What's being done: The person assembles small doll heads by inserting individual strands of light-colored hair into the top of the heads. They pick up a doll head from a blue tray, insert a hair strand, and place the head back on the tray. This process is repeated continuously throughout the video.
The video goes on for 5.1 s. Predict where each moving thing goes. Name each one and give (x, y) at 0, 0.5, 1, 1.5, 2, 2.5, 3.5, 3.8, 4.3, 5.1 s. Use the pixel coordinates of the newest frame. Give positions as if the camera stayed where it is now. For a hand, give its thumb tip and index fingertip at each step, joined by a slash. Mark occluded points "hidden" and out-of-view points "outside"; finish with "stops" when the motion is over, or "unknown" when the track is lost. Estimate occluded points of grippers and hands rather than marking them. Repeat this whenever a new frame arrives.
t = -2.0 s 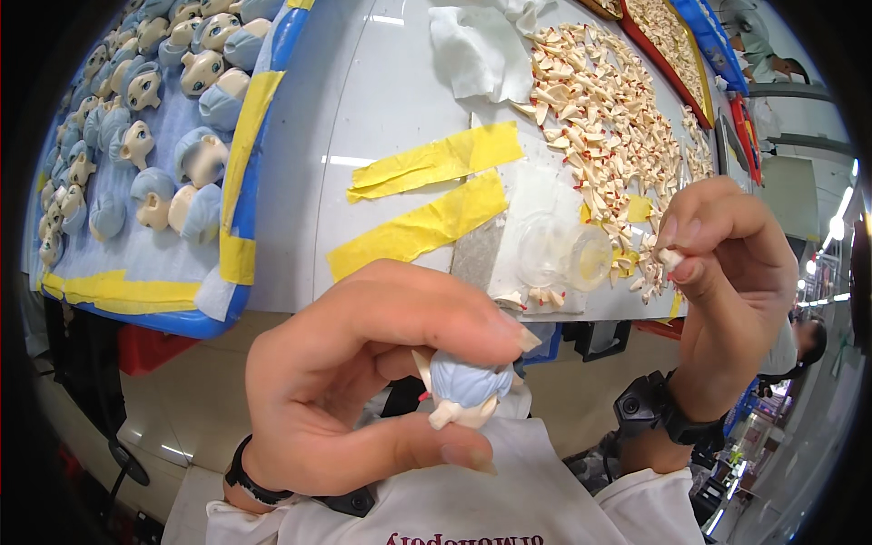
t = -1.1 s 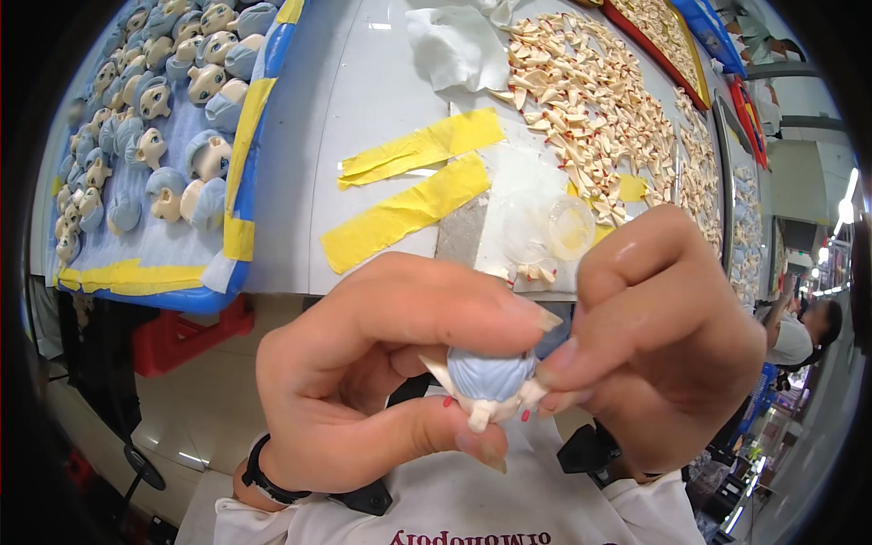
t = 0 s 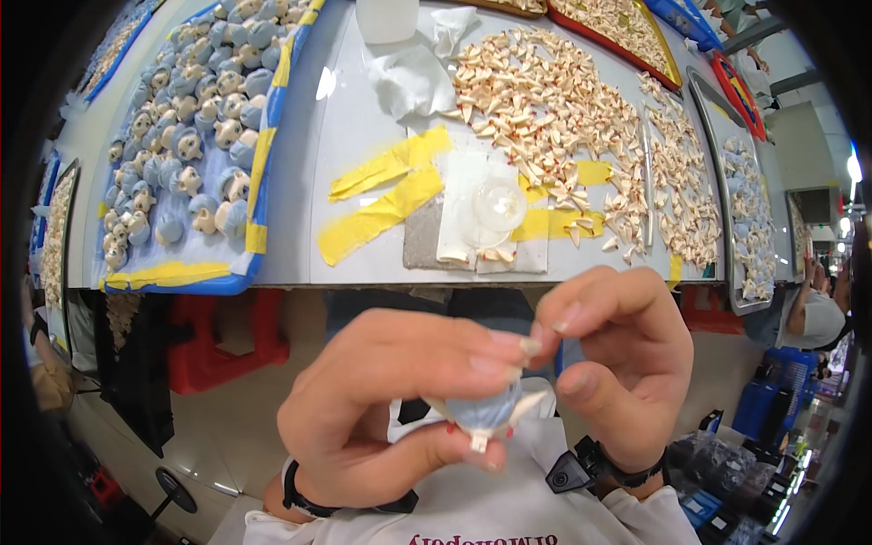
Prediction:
blue-haired doll head: (482, 409) (518, 485) (511, 449) (476, 388) (499, 388) (466, 391) (527, 393) (651, 316) (743, 245) hidden
cream pointed doll ear with red earring: (526, 405) (524, 396) (521, 386) (519, 376) (532, 378) (496, 380) hidden hidden hidden hidden
left hand: (509, 455)/(475, 368) (524, 503)/(504, 452) (537, 508)/(512, 410) (499, 464)/(483, 338) (522, 448)/(499, 347) (505, 443)/(438, 343) (542, 422)/(501, 373) (519, 396)/(519, 363) (401, 357)/(403, 330) (190, 229)/(183, 171)
right hand: (564, 386)/(572, 312) (575, 398)/(589, 373) (605, 282)/(623, 274) (597, 249)/(616, 244) (589, 250)/(606, 241) (583, 249)/(601, 240) (607, 447)/(543, 335) (649, 341)/(655, 284) (743, 255)/(750, 237) (688, 180)/(691, 171)

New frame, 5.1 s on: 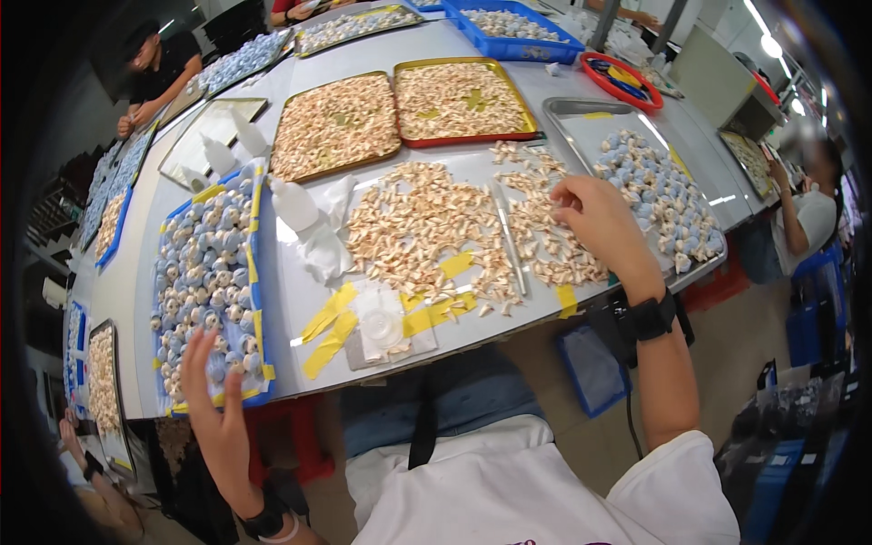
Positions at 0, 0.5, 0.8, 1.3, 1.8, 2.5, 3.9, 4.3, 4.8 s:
blue-haired doll head: (233, 362) (233, 362) (227, 378) (250, 388) (301, 399) (302, 384) (375, 393) (328, 383) (318, 377)
cream pointed doll ear with red earring: hidden hidden hidden (501, 257) (411, 303) (402, 311) (394, 394) (338, 384) (307, 381)
cream pointed doll ear with red earring: hidden hidden hidden hidden hidden hidden hidden (482, 261) (492, 245)
left hand: (230, 373)/(217, 342) (252, 377)/(231, 348) (237, 388)/(225, 360) (261, 409)/(251, 380) (316, 424)/(306, 383) (301, 403)/(312, 368) (396, 417)/(357, 373) (367, 412)/(316, 361) (347, 407)/(308, 361)
right hand: (562, 214)/(564, 203) (567, 211)/(571, 206) (587, 197)/(587, 192) (507, 256)/(506, 240) (413, 298)/(419, 282) (395, 311)/(412, 294) (421, 357)/(426, 342) (493, 263)/(487, 248) (502, 240)/(499, 229)

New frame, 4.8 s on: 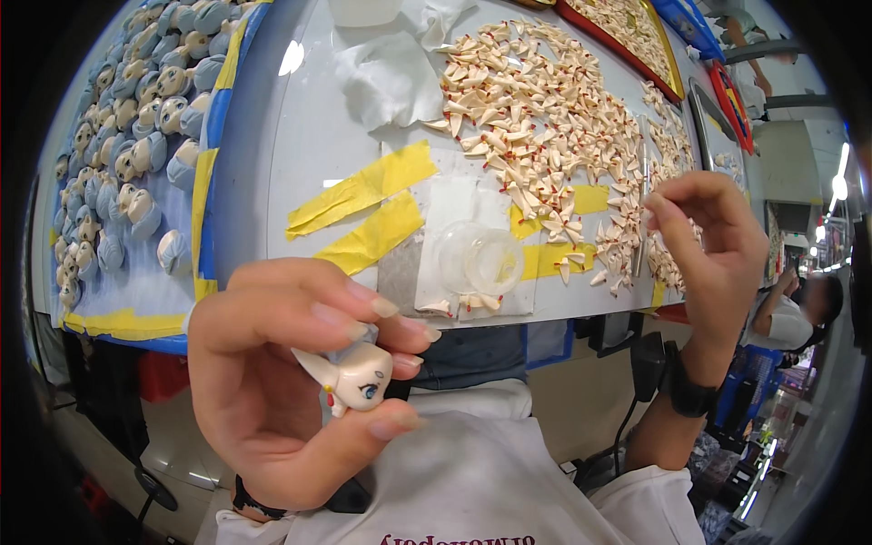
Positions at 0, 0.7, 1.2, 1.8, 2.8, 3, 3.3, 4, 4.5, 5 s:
blue-haired doll head: (358, 375) (374, 397) (410, 382) (448, 390) (742, 267) (741, 263) hidden hidden hidden hidden
blue-haired doll head: hidden hidden hidden hidden hidden hidden (130, 93) (121, 398) (408, 398) (414, 373)
cream pointed doll ear with red earring: (317, 369) (335, 390) (369, 376) (408, 398) hidden hidden hidden hidden hidden hidden
cream pointed doll ear with red earring: (649, 203) (579, 255) (529, 255) (482, 389) hidden hidden hidden hidden hidden hidden
cream pointed doll ear with red earring: hidden hidden hidden hidden hidden hidden hidden (683, 171) (719, 268) (527, 262)
left hand: (420, 446)/(326, 316) (432, 497)/(371, 374) (468, 470)/(416, 322) (459, 446)/(435, 348) unknown
right hand: (666, 207)/(673, 193) (570, 275)/(604, 243) (547, 274)/(568, 251) (477, 400)/(511, 391) (738, 270)/(744, 245) (737, 265)/(742, 241) (729, 247)/(733, 227) (691, 183)/(693, 169) (717, 278)/(724, 263) (553, 270)/(568, 244)

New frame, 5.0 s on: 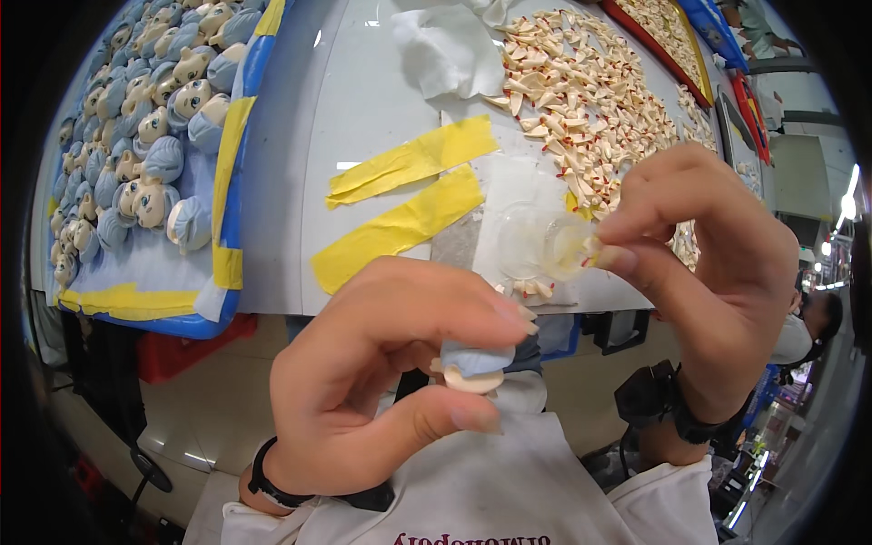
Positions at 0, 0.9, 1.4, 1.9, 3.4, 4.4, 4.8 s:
blue-haired doll head: (476, 364) (528, 394) (441, 346) (446, 343) (445, 364) (488, 362) (516, 376)
cream pointed doll ear with red earring: (591, 249) (559, 403) (476, 349) (477, 350) (419, 357) hidden hidden
cream pointed doll ear with red earring: hidden hidden hidden (626, 203) hidden (579, 243) (584, 380)
left hand: (498, 426)/(475, 319) (534, 424)/(534, 354) (490, 406)/(432, 302) (488, 396)/(430, 308) (498, 435)/(431, 296) (528, 436)/(482, 306) (542, 443)/(501, 321)
right hand: (614, 259)/(635, 233) (552, 404)/(604, 385) (699, 219)/(716, 194) (646, 200)/(651, 186) (791, 255)/(797, 243) (621, 260)/(621, 246) (582, 376)/(630, 363)

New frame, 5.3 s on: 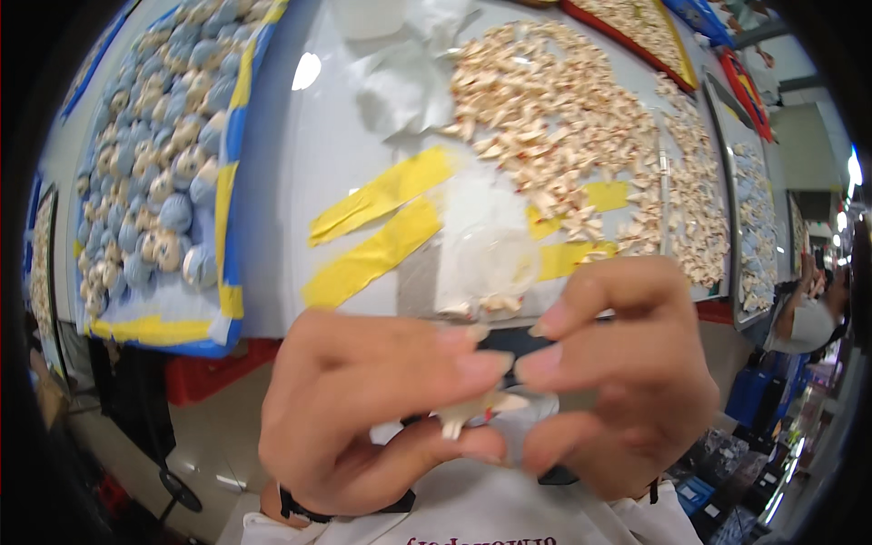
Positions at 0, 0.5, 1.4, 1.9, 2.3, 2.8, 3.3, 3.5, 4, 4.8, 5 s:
blue-haired doll head: (466, 406) (752, 237) hidden hidden hidden hidden hidden hidden hidden hidden hidden
blue-haired doll head: hidden hidden (143, 168) (93, 240) (399, 396) (422, 389) (471, 407) (510, 400) (501, 411) (426, 372) (445, 369)
cream pointed doll ear with red earring: hidden hidden hidden (736, 172) (581, 255) (576, 276) (622, 370) (604, 411) (524, 417) (439, 387) (453, 384)
left hand: (499, 434)/(467, 359) (97, 232)/(92, 170) (142, 197)/(155, 138) (110, 262)/(103, 213) (426, 462)/(375, 371) (478, 455)/(429, 353) (488, 479)/(476, 374) (514, 458)/(502, 363) (510, 429)/(493, 369) (495, 448)/(415, 316) (496, 430)/(439, 330)
right hand: (498, 455)/(558, 362) (753, 252)/(752, 229) (691, 161)/(699, 157) (741, 181)/(740, 176) (614, 253)/(618, 234) (595, 280)/(615, 252) (625, 378)/(649, 336) (593, 425)/(634, 376) (543, 385)/(558, 405) (634, 236)/(637, 223) (635, 234)/(633, 223)

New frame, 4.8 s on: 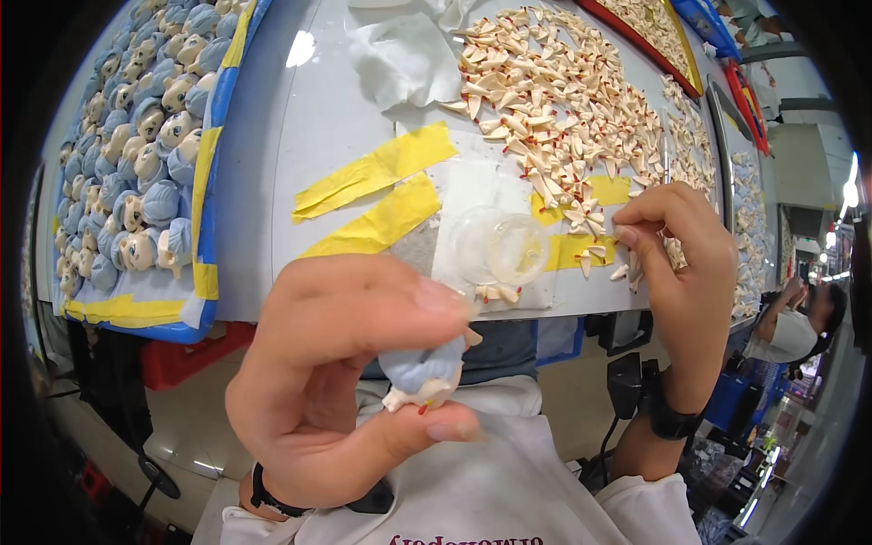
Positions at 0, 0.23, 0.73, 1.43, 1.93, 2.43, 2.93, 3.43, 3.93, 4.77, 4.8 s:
blue-haired doll head: (421, 372) (440, 367) (442, 383) (466, 408) (456, 366) (455, 399) (445, 399) (746, 273) (742, 247) hidden hidden
cream pointed doll ear with red earring: (436, 390) (448, 385) (449, 398) (480, 414) (411, 354) (408, 385) (406, 406) hidden hidden hidden hidden
cream pointed doll ear with red earring: hidden (610, 230) (672, 204) (703, 227) (533, 242) (557, 396) (477, 401) hidden hidden hidden hidden
left hand: (494, 457)/(411, 307) (492, 435)/(436, 324) (495, 435)/(445, 341) (490, 448)/(486, 385) (466, 443)/(448, 414) (486, 473)/(435, 339) (464, 461)/(422, 343) (331, 398)/(261, 327) unknown
right hand: (636, 235)/(640, 222) (637, 232)/(637, 221) (683, 221)/(680, 172) (697, 231)/(715, 209) (563, 260)/(578, 243) (563, 385)/(609, 375) (487, 415)/(514, 404) (741, 291)/(746, 242) (741, 260)/(745, 230) (699, 179)/(699, 159) (699, 183)/(700, 164)

